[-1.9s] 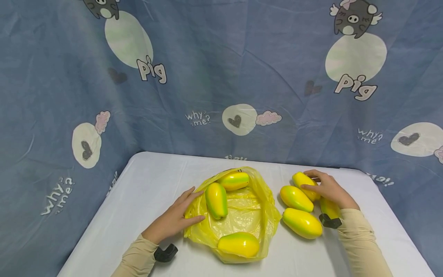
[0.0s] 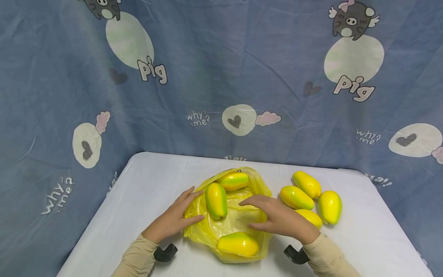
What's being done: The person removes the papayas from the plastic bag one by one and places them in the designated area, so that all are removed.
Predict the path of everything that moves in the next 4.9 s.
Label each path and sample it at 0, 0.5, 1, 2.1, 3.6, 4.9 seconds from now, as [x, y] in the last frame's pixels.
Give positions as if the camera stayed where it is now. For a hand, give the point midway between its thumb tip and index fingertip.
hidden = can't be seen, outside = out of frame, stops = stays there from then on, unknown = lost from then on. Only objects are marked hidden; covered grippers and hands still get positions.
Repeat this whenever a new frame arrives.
yellow-green papaya: [238, 245] [238, 245] [237, 248] [248, 226] [325, 213] [334, 233]
right hand: [237, 214] [223, 239] [224, 248] [237, 225] [316, 206] [324, 222]

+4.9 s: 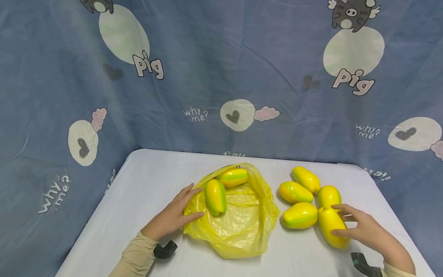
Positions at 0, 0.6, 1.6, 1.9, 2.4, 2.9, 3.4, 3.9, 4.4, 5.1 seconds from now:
right hand: [323, 217] [329, 210] [272, 198] [257, 194] [239, 188] [226, 186] [219, 181] [217, 181] [221, 179] [230, 179]

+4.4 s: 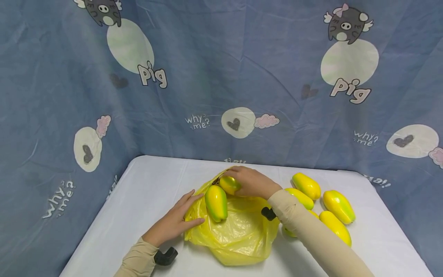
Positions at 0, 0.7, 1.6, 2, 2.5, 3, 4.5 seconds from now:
yellow-green papaya: [231, 184] [240, 187] [263, 184] [278, 187] [298, 189] [325, 192] [362, 232]
right hand: [222, 185] [231, 185] [255, 181] [270, 183] [292, 185] [318, 188] [350, 222]

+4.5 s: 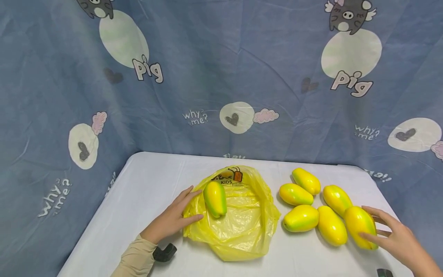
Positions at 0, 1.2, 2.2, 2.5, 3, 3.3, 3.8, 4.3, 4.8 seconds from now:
yellow-green papaya: [361, 228] [358, 235] stops
right hand: [349, 217] [348, 216] [302, 193] [281, 190] [249, 189] [237, 186] [221, 185] [210, 190] [205, 193]

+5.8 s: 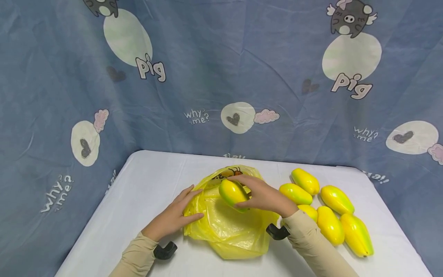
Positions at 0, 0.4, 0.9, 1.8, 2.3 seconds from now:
yellow-green papaya: [234, 195] [247, 196] [268, 205] [293, 233] [302, 240]
right hand: [224, 192] [237, 193] [258, 202] [282, 231] [288, 239]

